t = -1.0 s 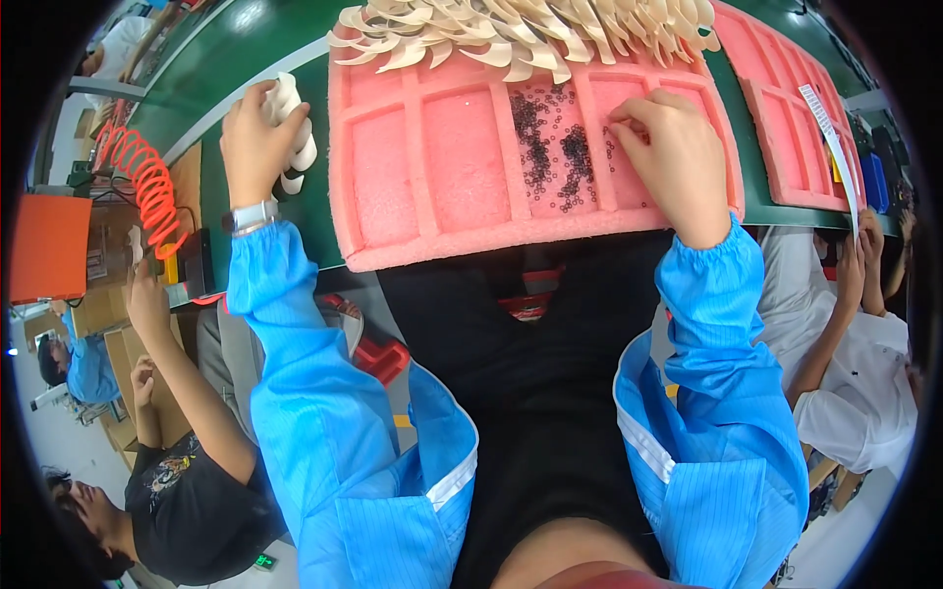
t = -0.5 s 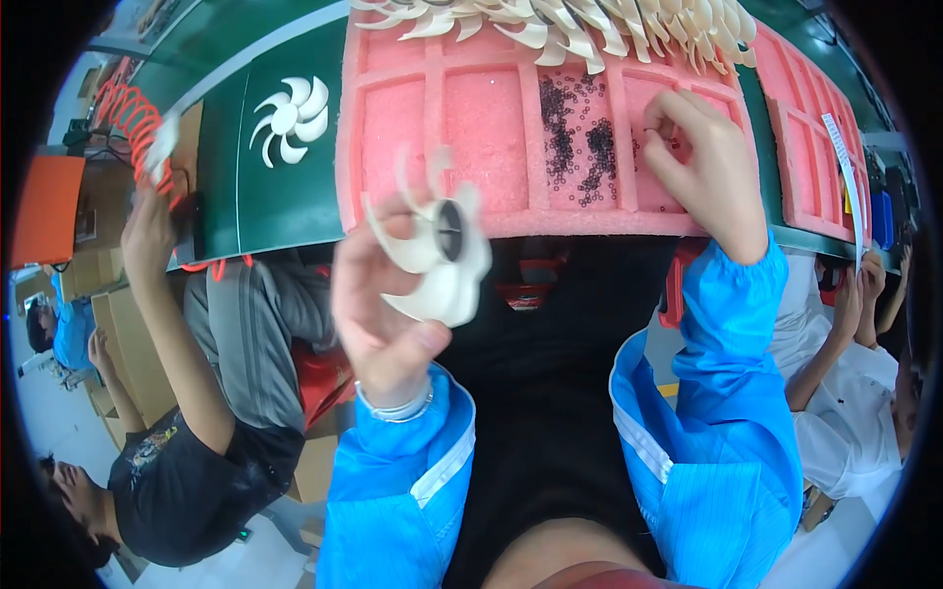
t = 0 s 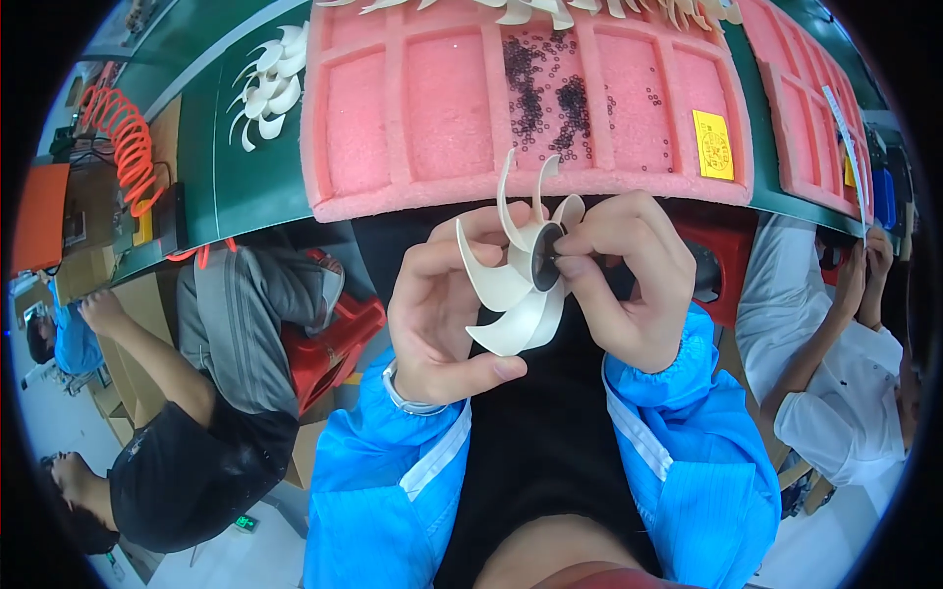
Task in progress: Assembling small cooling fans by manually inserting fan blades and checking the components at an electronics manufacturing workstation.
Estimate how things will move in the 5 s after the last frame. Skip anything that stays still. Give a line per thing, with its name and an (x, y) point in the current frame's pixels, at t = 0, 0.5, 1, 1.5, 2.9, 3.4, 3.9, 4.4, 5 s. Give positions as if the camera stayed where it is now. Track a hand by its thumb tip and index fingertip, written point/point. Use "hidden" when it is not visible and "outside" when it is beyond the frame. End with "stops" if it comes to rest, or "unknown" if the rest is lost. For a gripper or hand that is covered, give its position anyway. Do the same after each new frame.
white plastic fan blade: (528, 258) (553, 268) (528, 267) hidden hidden hidden hidden hidden hidden
white plastic fan blade: (286, 53) (286, 53) (286, 53) hidden (293, 79) (448, 220) (552, 280) (543, 261) hidden
left hand: (526, 374)/(487, 248) (569, 368)/(546, 297) (509, 322)/(493, 268) (484, 337)/(467, 287) (308, 98)/(290, 68) (450, 277)/(364, 162) (588, 378)/(563, 315) (559, 343)/(540, 282) (473, 328)/(458, 283)
right hand: (568, 252)/(571, 240) (573, 286)/(576, 270) (536, 256)/(542, 253) (460, 184)/(465, 164) (639, 109)/(642, 101) (557, 225)/(567, 200) (568, 288)/(576, 274) (559, 262)/(558, 256) (537, 239)/(532, 210)

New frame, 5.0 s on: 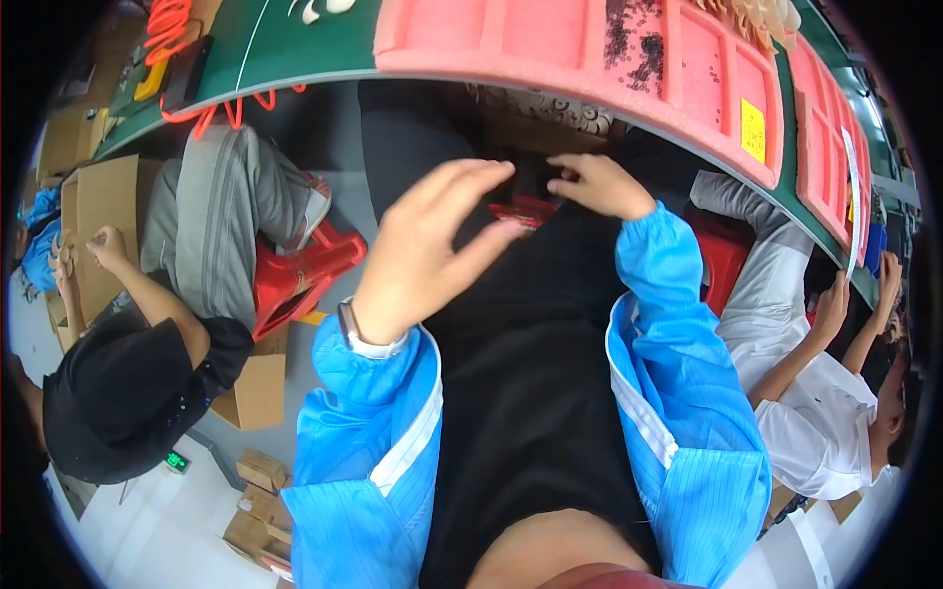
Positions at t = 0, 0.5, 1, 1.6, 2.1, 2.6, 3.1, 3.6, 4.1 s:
white plastic fan blade: (324, 6) outside (330, 12) (598, 126) (612, 139) (576, 203) hidden hidden hidden
left hand: (501, 220)/(498, 168) (355, 7)/outside (348, 12)/outside (616, 256)/(587, 71) (641, 262)/(615, 92) (591, 278)/(590, 165) (541, 251)/(522, 182) (540, 251)/(529, 186) (548, 205)/(536, 187)
right hand: (552, 183)/(551, 158) (717, 120)/(710, 101) (719, 64)/(724, 61) (639, 135)/(652, 123) (639, 144)/(651, 140) (589, 209)/(593, 205) (536, 126)/(543, 117) (542, 185)/(544, 167) (561, 72)/(562, 58)

